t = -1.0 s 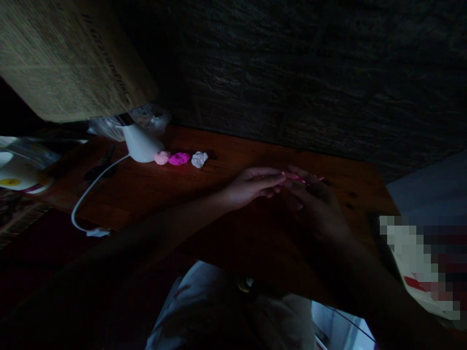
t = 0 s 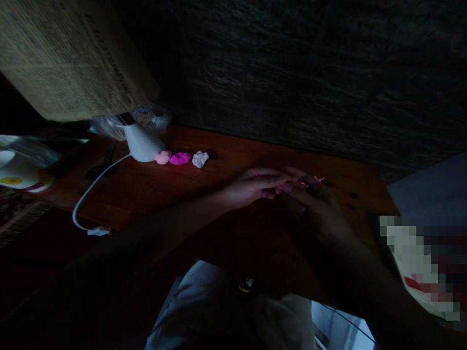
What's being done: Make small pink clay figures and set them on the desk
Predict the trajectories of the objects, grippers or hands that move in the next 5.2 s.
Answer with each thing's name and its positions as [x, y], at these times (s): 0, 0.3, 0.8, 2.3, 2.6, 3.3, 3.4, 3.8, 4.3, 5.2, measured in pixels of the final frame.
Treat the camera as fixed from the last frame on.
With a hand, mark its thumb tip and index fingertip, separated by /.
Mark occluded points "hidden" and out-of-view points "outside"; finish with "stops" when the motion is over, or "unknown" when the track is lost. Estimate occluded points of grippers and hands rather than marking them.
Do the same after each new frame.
thin pink clay strip: [283, 179] [282, 181] hidden [283, 179] [284, 177] [284, 179] [284, 179] [283, 179] [279, 184] [275, 203]
pink clay lump: hidden hidden hidden hidden hidden hidden hidden hidden [255, 189] [272, 180]
left hand: [286, 180]/[289, 181] [287, 178]/[287, 181] [288, 180]/[289, 181] [287, 175]/[290, 178] [287, 179]/[287, 179] [287, 175]/[287, 180] [287, 174]/[287, 180] [287, 176]/[288, 181] [278, 174]/[276, 177] [275, 192]/[281, 178]
right hand: [282, 187]/[284, 170] [287, 181]/[286, 171] [283, 187]/[285, 171] [281, 190]/[286, 167] [281, 188]/[286, 169] [282, 187]/[286, 170] [281, 188]/[285, 170] [284, 185]/[286, 171] [280, 191]/[282, 175] [280, 189]/[275, 185]

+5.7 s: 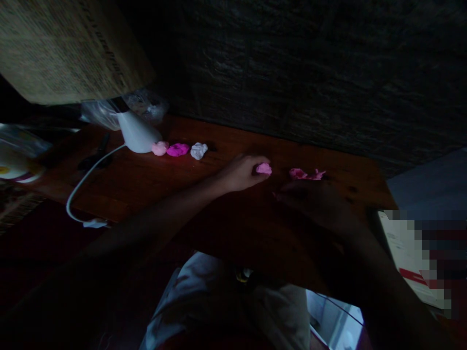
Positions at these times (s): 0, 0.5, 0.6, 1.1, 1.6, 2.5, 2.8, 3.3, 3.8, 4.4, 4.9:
thin pink clay strip: [275, 194] [278, 183] [280, 183] [282, 180] [283, 181] [282, 181] [281, 182] [280, 182] [279, 197] stops
pink clay lump: [263, 169] hidden hidden hidden hidden hidden hidden hidden [263, 175] [276, 179] [279, 176]
left hand: [267, 177]/[272, 168] [277, 175]/[280, 172] [282, 179]/[284, 179] [281, 183]/[282, 181] [279, 181]/[282, 181] [281, 181]/[283, 182] [281, 182]/[284, 183] [275, 175]/[277, 172] [264, 181]/[267, 175] [278, 188]/[284, 178] [282, 188]/[288, 175]
right hand: [278, 195]/[278, 198] [284, 190]/[279, 190] [286, 188]/[280, 186] [286, 185]/[281, 181] [284, 185]/[280, 183] [284, 185]/[280, 185] [285, 187]/[280, 186] [285, 189]/[281, 189] [283, 194]/[280, 197] [283, 183]/[279, 190] [283, 183]/[281, 184]

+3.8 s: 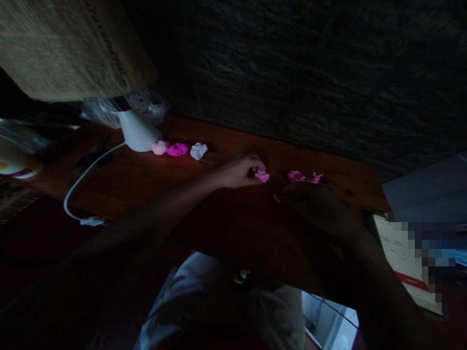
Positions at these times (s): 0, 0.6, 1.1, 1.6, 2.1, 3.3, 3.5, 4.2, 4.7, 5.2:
pink clay lump: [262, 176] [274, 181] [277, 178] [277, 179] [277, 174] [261, 176] stops
left hand: [262, 182]/[266, 176] [276, 190]/[282, 180] [280, 189]/[286, 177] [280, 191]/[285, 179] [280, 186]/[285, 172] [271, 177]/[274, 167] [279, 181]/[284, 175] [277, 181]/[283, 182] [276, 178]/[279, 179] [272, 178]/[273, 180]
right hand: [281, 195]/[278, 199] [280, 184]/[277, 192] [281, 184]/[279, 185] [281, 187]/[279, 187] [284, 182]/[281, 187] [286, 177]/[284, 177] [282, 176]/[281, 184] [279, 179]/[280, 189] [279, 181]/[273, 176] [279, 183]/[271, 179]

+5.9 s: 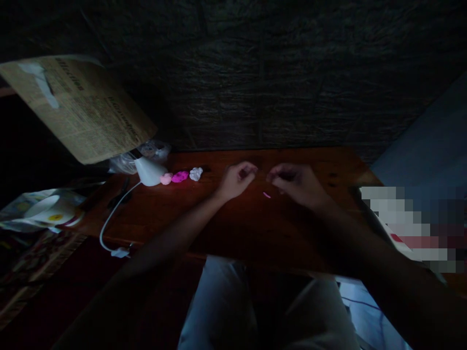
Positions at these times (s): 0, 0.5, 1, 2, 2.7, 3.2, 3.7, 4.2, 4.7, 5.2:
small pink clay piece: hidden hidden [272, 178] [265, 182] [262, 179] [261, 177] hidden hidden hidden hidden
left hand: [256, 173]/[257, 174] [256, 187]/[258, 188] [258, 193]/[259, 192] [265, 187]/[266, 181] [262, 183]/[264, 180] [261, 181]/[262, 181] [260, 181]/[262, 181] stops
right hand: [269, 178]/[268, 180] [268, 174]/[266, 172] [267, 174]/[269, 180] [260, 185]/[262, 188] [263, 181]/[262, 186] stops

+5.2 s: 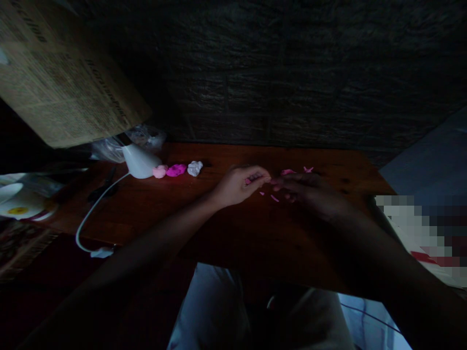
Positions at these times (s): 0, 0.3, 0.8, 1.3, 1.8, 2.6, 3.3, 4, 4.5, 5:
left hand: [268, 180]/[270, 182] [268, 178]/[270, 182] [277, 189]/[275, 185] [276, 182]/[275, 181] [270, 173]/[266, 168] [276, 175]/[272, 163] [278, 174]/[276, 165] [278, 176]/[277, 167] [275, 171]/[274, 166] [277, 195]/[279, 194]
right hand: [276, 181]/[271, 187] [275, 180]/[271, 185] [274, 180]/[271, 184] [273, 180]/[273, 187] [274, 178]/[274, 184] [279, 173]/[275, 175] [276, 177]/[270, 175] [277, 176]/[272, 177] [276, 175]/[272, 180] [281, 172]/[278, 172]

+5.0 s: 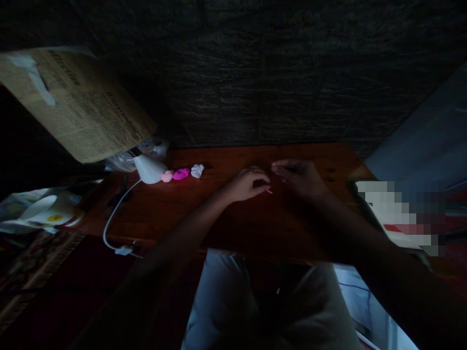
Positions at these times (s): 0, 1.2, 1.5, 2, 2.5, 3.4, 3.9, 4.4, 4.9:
thin pink clay strip: [269, 192] hidden hidden [267, 170] [270, 165] stops
left hand: [270, 188]/[272, 187] [271, 193]/[272, 195] [272, 178]/[274, 179] [268, 164]/[267, 169] stops

